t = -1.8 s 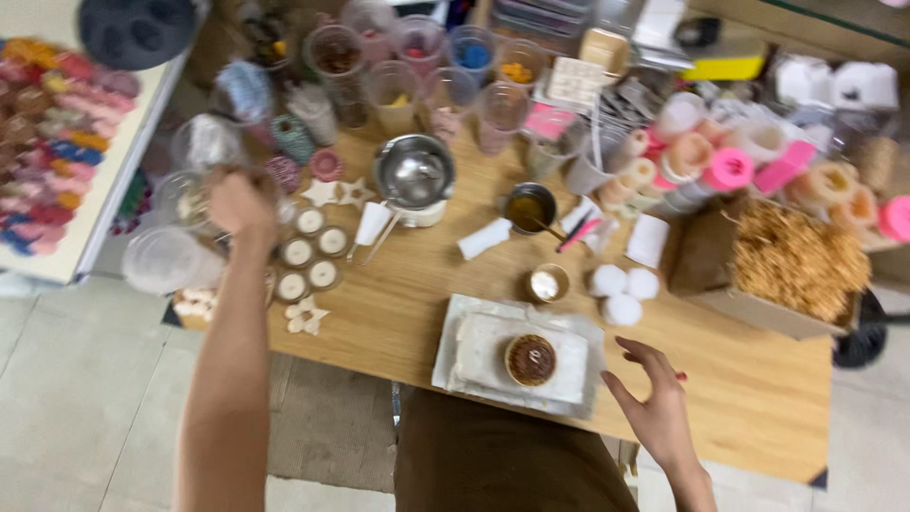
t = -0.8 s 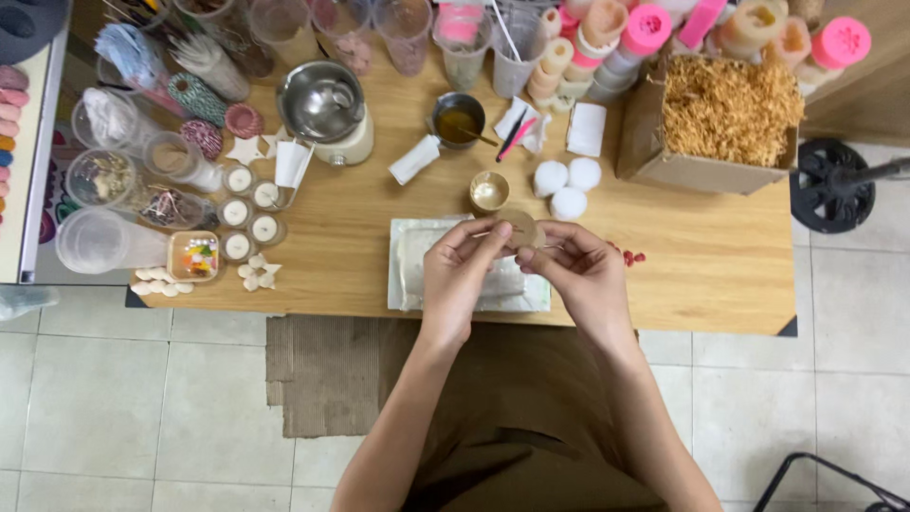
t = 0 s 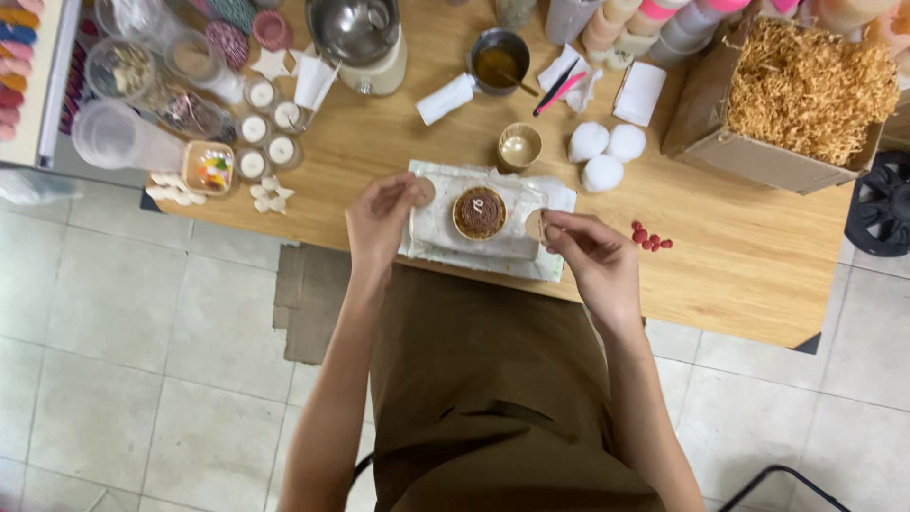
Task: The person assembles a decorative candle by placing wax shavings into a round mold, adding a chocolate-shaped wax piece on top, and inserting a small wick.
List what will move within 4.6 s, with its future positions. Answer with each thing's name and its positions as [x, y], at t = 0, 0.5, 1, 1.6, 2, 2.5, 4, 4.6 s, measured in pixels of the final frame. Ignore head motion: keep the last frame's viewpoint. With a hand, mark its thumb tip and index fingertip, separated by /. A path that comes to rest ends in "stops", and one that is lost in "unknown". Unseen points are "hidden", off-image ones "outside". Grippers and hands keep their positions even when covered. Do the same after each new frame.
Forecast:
round kraft paper tag: [421, 191] [446, 198] [448, 209] stops
round kraft paper tag: [537, 225] [498, 225] [478, 224] [478, 223] hidden hidden hidden hidden
left hand: [417, 192]/[414, 180] [447, 191]/[444, 174] [446, 221]/[455, 192] [446, 225]/[453, 193] [462, 226]/[457, 194] [439, 211]/[439, 191] [412, 197]/[412, 178] [584, 103]/[584, 94]
right hand: [550, 237]/[550, 215] [514, 226]/[513, 212] [498, 228]/[491, 214] [496, 231]/[486, 215] [496, 234]/[485, 216] [598, 189]/[603, 178] [576, 134]/[584, 130] [603, 96]/[615, 98]

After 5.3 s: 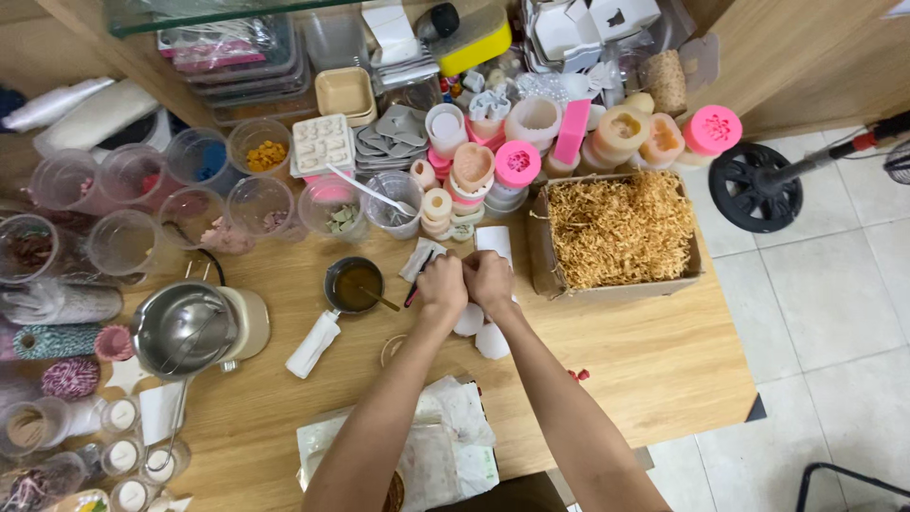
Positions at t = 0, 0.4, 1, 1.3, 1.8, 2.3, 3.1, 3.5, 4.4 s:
folded white tissue: [493, 243] [494, 251] [496, 262] [483, 309] [438, 495] outside [467, 285] [467, 285] [481, 271]
left hand: [453, 267]/[450, 263] [469, 274]/[457, 253] [458, 273]/[446, 244] [480, 303]/[456, 257] [414, 511]/[415, 487] outside outside outside outside
right hand: [458, 261]/[466, 264] [505, 263]/[505, 237] [505, 248]/[507, 239] [502, 305]/[502, 295] [457, 455]/[449, 445] [483, 508]/[482, 500] [521, 356]/[517, 345] [531, 387]/[534, 373] [475, 292]/[475, 274]

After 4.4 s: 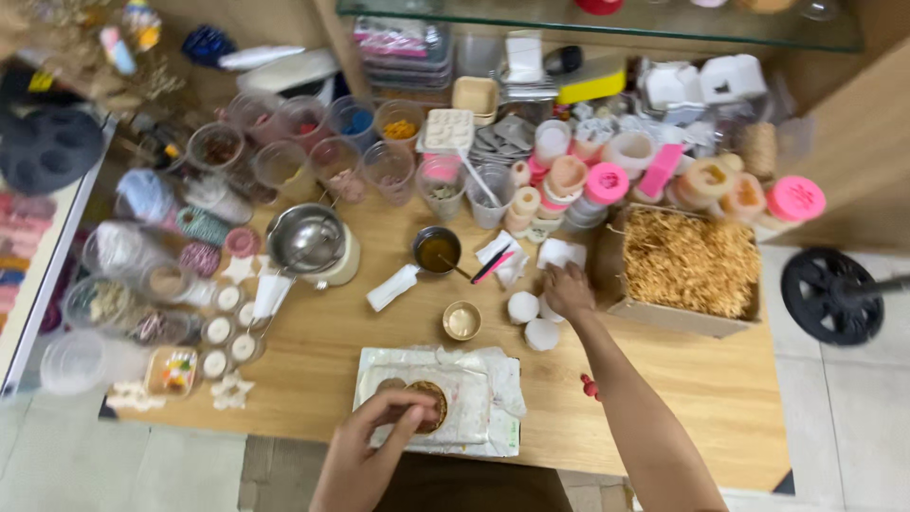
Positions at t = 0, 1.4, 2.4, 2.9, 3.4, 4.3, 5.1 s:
clear plastic dome: hidden hidden outside outside outside [609, 390] [553, 386]
stack of clear plastic domes: hidden hidden outside outside outside [597, 389] [545, 388]
left hand: [423, 411]/[430, 405] [341, 426]/[341, 394] unknown
right hand: [546, 277]/[548, 264] [434, 436]/[454, 394] outside outside outside [569, 396]/[643, 358] [545, 389]/[583, 352]

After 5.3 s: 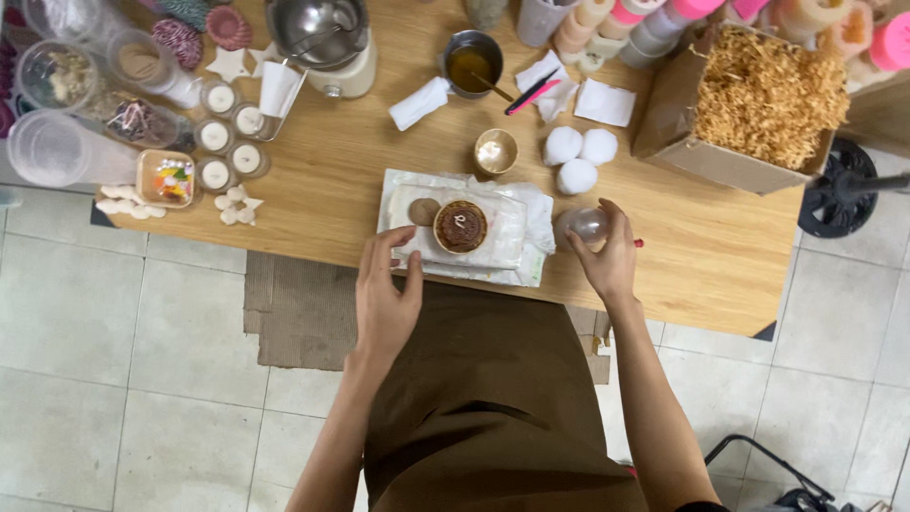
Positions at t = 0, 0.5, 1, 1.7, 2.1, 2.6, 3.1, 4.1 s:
clear plastic dome: [587, 226] [594, 226] [585, 228] [615, 231] [559, 241] [446, 245] [448, 246] [504, 237]
left hand: [416, 253]/[411, 230] [408, 254]/[405, 234] [409, 257]/[407, 234] [417, 256]/[413, 233] [417, 252]/[413, 230] [427, 253]/[435, 238] [433, 255]/[435, 237] [486, 248]/[434, 214]
right hand: [569, 233]/[606, 199] [578, 234]/[608, 198] [571, 248]/[594, 206] [589, 247]/[620, 205] [535, 274]/[559, 206] [451, 277]/[435, 219] [449, 273]/[442, 215] [491, 267]/[503, 205]

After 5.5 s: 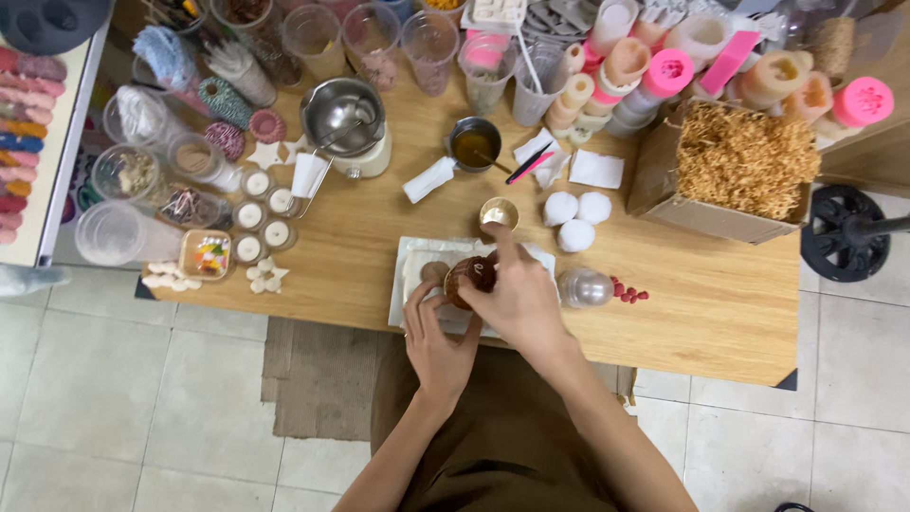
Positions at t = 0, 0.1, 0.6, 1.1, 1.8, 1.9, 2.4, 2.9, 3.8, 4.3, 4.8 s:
round kraft paper tag: hidden hidden [461, 275] [501, 262] [621, 283] [603, 298] [598, 345] [600, 316] stops
chocolate-shaped candle: [475, 276] [493, 260] [620, 174] [631, 241] [622, 250] stops
round gold base with shavings: [464, 287] [466, 284] [487, 281] [487, 281] [487, 281] [487, 281] [487, 281] [480, 286] [479, 276] [478, 277] [458, 282]
left hand: [479, 314]/[447, 295] [479, 313]/[446, 299] [466, 302]/[434, 281] [494, 294]/[470, 268] [588, 314]/[574, 281] [590, 325]/[577, 289] [573, 338]/[564, 307] [502, 302]/[487, 280] [488, 315]/[507, 310] [426, 309]/[435, 284] [431, 312]/[437, 287]
right hand: [465, 279]/[492, 228] [495, 268]/[521, 213] [618, 173]/[646, 143] [628, 233]/[657, 200] [616, 279]/[611, 264] [592, 314]/[583, 293] [612, 308]/[613, 303] [620, 299]/[624, 296] [576, 262]/[577, 251] [643, 296]/[651, 282] [468, 298]/[465, 281]

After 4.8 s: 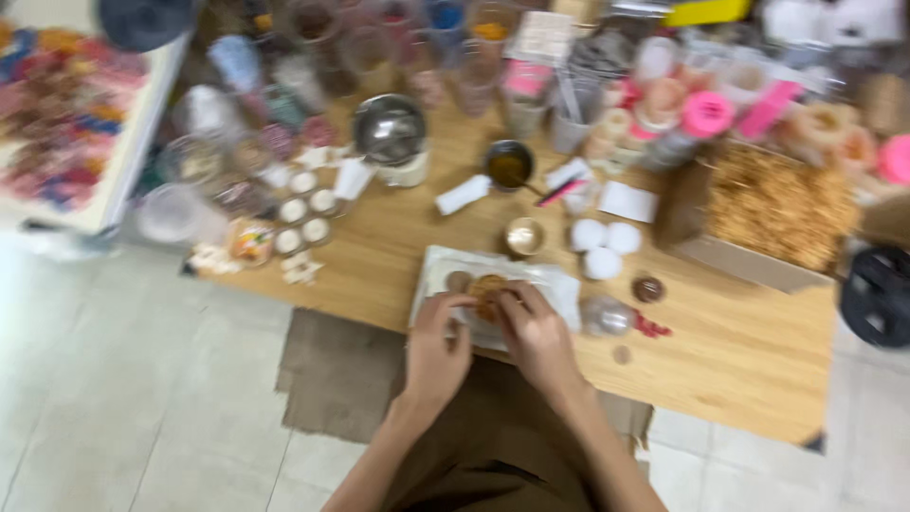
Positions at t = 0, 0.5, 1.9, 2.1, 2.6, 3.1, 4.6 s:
round gold base with shavings: [488, 296] [482, 298] [513, 296] [513, 296] [513, 296] [513, 296] [438, 270]
left hand: [461, 324]/[468, 300] [474, 337]/[470, 308] [402, 283]/[399, 258] [413, 295]/[415, 287] [434, 301]/[440, 309] [428, 261]/[452, 303] [418, 267]/[428, 248]
right hand: [497, 312]/[494, 295] [483, 308]/[474, 284] [522, 269]/[547, 206] [617, 258]/[639, 263] [589, 304]/[589, 302] [607, 296]/[601, 304] [422, 299]/[439, 240]

